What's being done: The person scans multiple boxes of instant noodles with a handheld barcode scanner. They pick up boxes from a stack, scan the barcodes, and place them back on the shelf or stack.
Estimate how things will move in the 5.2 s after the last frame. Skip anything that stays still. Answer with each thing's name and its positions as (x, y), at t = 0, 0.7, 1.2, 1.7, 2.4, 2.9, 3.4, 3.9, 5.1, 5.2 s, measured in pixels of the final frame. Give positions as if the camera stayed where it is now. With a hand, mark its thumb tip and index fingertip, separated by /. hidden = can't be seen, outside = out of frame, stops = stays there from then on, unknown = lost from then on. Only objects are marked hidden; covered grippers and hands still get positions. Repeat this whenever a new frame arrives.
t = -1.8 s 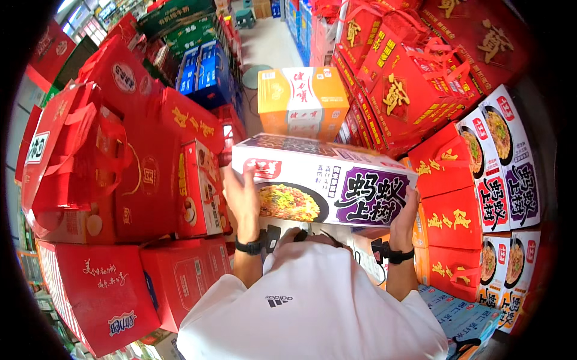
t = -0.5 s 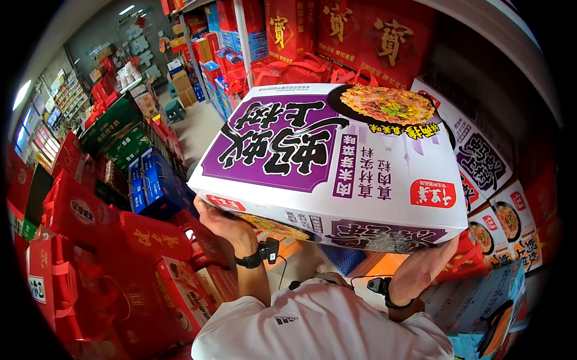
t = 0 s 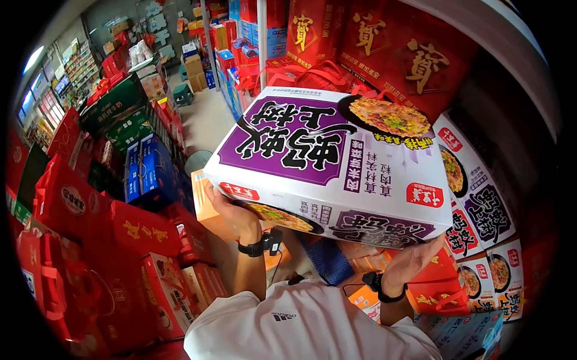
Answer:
white and purple instant noodle box: (332, 166) (321, 156) (343, 159) (349, 155) (329, 146) (333, 176) (328, 214) (310, 261) (288, 204) (288, 207)
left hand: (212, 189)/(218, 175) (237, 189)/(243, 177) (271, 187)/(275, 183) (280, 181)/(286, 184) (244, 174)/(256, 183) (249, 219)/(251, 231) (209, 237)/(223, 256) (198, 270)/(214, 280) (214, 217)/(223, 224) (219, 224)/(221, 230)
right hand: (423, 257)/(446, 224) (438, 232)/(434, 218) (438, 215)/(432, 207) (453, 183)/(442, 179) (409, 149)/(392, 158) (416, 176)/(400, 188) (403, 204)/(392, 223) (375, 221)/(365, 237) (336, 197)/(340, 203) (339, 203)/(347, 207)

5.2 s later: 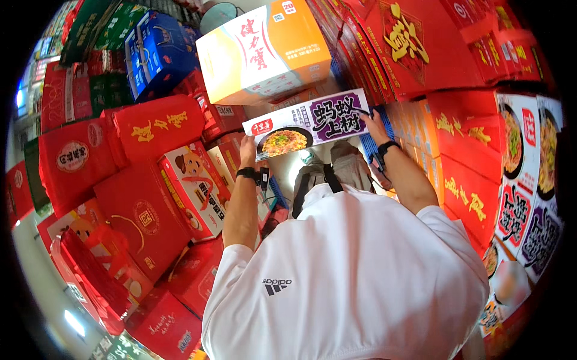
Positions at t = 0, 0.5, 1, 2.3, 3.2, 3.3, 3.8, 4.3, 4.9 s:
left hand: (251, 136)/(254, 135) (276, 152)/(288, 135) outside outside (202, 335)/(201, 343) (202, 335)/(201, 342) (254, 205)/(246, 206) (298, 218)/(298, 220) (292, 210)/(297, 209)
right hand: (361, 114)/(372, 109) (383, 130)/(383, 134) (386, 129)/(383, 131) (379, 138)/(378, 140) (380, 133)/(379, 131) (382, 124)/(384, 126) (367, 113)/(367, 91) (364, 119)/(350, 80) (362, 106)/(367, 84)

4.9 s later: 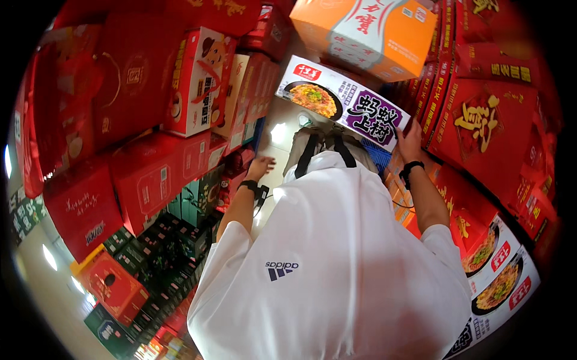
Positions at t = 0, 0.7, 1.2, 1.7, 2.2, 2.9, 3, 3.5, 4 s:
white and purple instant noodle box: (343, 102) (342, 97) (338, 96) (338, 96) (342, 97) (329, 101) (321, 102) (281, 89) (270, 78)
left hand: (270, 158)/(274, 160) (269, 161)/(274, 162) (271, 180)/(275, 178) (264, 176)/(270, 176) (266, 171)/(272, 170) (258, 173)/(265, 172) (256, 171)/(263, 170) (245, 172)/(253, 172) (235, 193)/(244, 193)
right hand: (397, 128)/(415, 117) (363, 134)/(364, 90) (336, 122)/(336, 79) (339, 121)/(335, 80) (343, 122)/(343, 81) (333, 119)/(340, 78) (327, 119)/(335, 77) (281, 97)/(305, 62) (263, 72)/(298, 58)

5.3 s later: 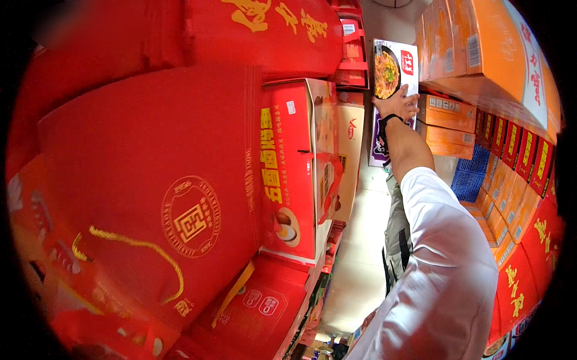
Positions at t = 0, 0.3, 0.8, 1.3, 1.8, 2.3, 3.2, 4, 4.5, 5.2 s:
white and purple instant noodle box: (394, 101) (389, 92) (390, 83) (388, 91) stops
left hand: (351, 286)/(357, 283) (357, 292)/(362, 290) (364, 301)/(368, 300) (352, 284)/(362, 281) (361, 219)/(368, 219) (469, 178)/(467, 180) unknown
right hand: (375, 99)/(408, 83) (372, 86)/(405, 77) (386, 82)/(397, 77) (408, 137)/(411, 139) (489, 213)/(484, 213) (507, 315)/(509, 310) unknown

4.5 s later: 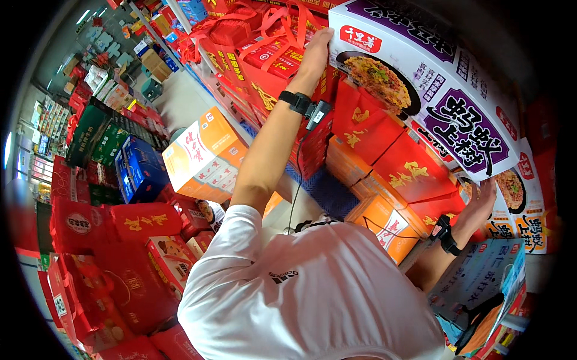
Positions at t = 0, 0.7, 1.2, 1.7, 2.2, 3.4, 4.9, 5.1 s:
white and purple instant noodle box: (428, 85) (425, 129) (398, 140) (370, 164) (347, 200) (385, 236) (381, 241) (381, 241)
orange and black cloth mitt: (482, 328) (482, 328) (482, 328) (482, 328) (482, 328) (482, 328) outside outside
thin white plastic strip: hidden hidden hidden hidden hidden hidden (488, 293) (431, 335)
left hand: (327, 31)/(332, 31) (305, 41)/(321, 36) (290, 103)/(306, 96) (269, 140)/(278, 136) (264, 181)/(271, 172) (352, 192)/(348, 201) (323, 213)/(318, 214) (320, 217)/(319, 220)
right hand: (495, 189)/(492, 171) (493, 214)/(487, 192) (452, 221)/(448, 210) (438, 241)/(433, 232) (406, 273)/(401, 265) (430, 270)/(424, 267) outside outside

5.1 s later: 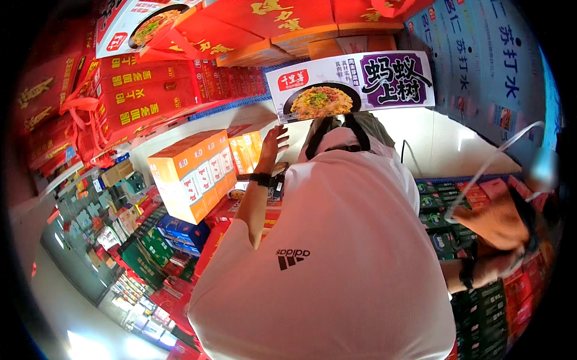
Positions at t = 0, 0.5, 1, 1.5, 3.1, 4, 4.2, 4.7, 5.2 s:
orange and black cloth mitt: (500, 223) (457, 155) (440, 205) (379, 242) (364, 208) (347, 269) (341, 274) (364, 269) (424, 214)
thin white plastic strip: (494, 157) (503, 147) (441, 143) (397, 143) (369, 120) (404, 269) hidden hidden hidden
left hand: (274, 127)/(282, 126) (288, 122)/(285, 121) (329, 136)/(331, 127) (329, 160)/(331, 151) (361, 136)/(361, 134) (385, 281)/(386, 280) (366, 286)/(371, 286) (392, 194)/(389, 193) (418, 181)/(419, 179)
right hand: (524, 226)/(526, 216) (486, 171)/(480, 158) (458, 223)/(452, 214) (390, 255)/(386, 247) (370, 222)/(366, 219) (342, 277)/(343, 271) (336, 281)/(337, 274) (361, 278)/(363, 270) (432, 226)/(428, 215)

